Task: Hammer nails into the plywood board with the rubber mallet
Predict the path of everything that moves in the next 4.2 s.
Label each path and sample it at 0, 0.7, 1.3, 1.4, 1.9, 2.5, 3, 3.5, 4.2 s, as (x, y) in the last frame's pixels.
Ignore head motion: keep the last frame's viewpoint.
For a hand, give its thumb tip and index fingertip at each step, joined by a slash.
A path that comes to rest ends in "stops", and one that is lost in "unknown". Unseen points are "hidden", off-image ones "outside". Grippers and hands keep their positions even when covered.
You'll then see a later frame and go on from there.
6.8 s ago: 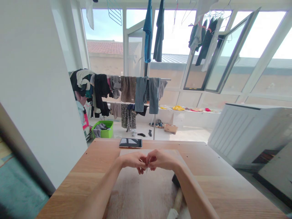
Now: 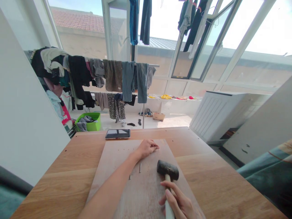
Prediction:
black rubber mallet with worn pale handle: (168, 197) (172, 178) (175, 166) (172, 166) (173, 170) (176, 171) (176, 171) (175, 171) (174, 172)

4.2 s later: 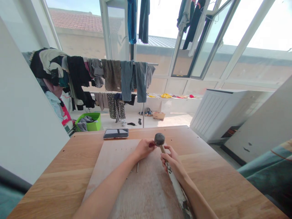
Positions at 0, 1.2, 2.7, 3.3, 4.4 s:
left hand: (155, 147)/(157, 148) (148, 140)/(154, 130) (155, 147)/(156, 146) (154, 147)/(156, 148) (153, 148)/(153, 145)

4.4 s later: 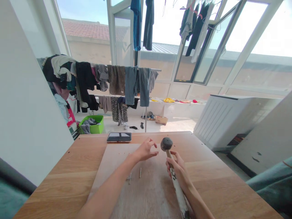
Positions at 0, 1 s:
left hand: (158, 153)/(157, 149) (144, 165)/(147, 163)

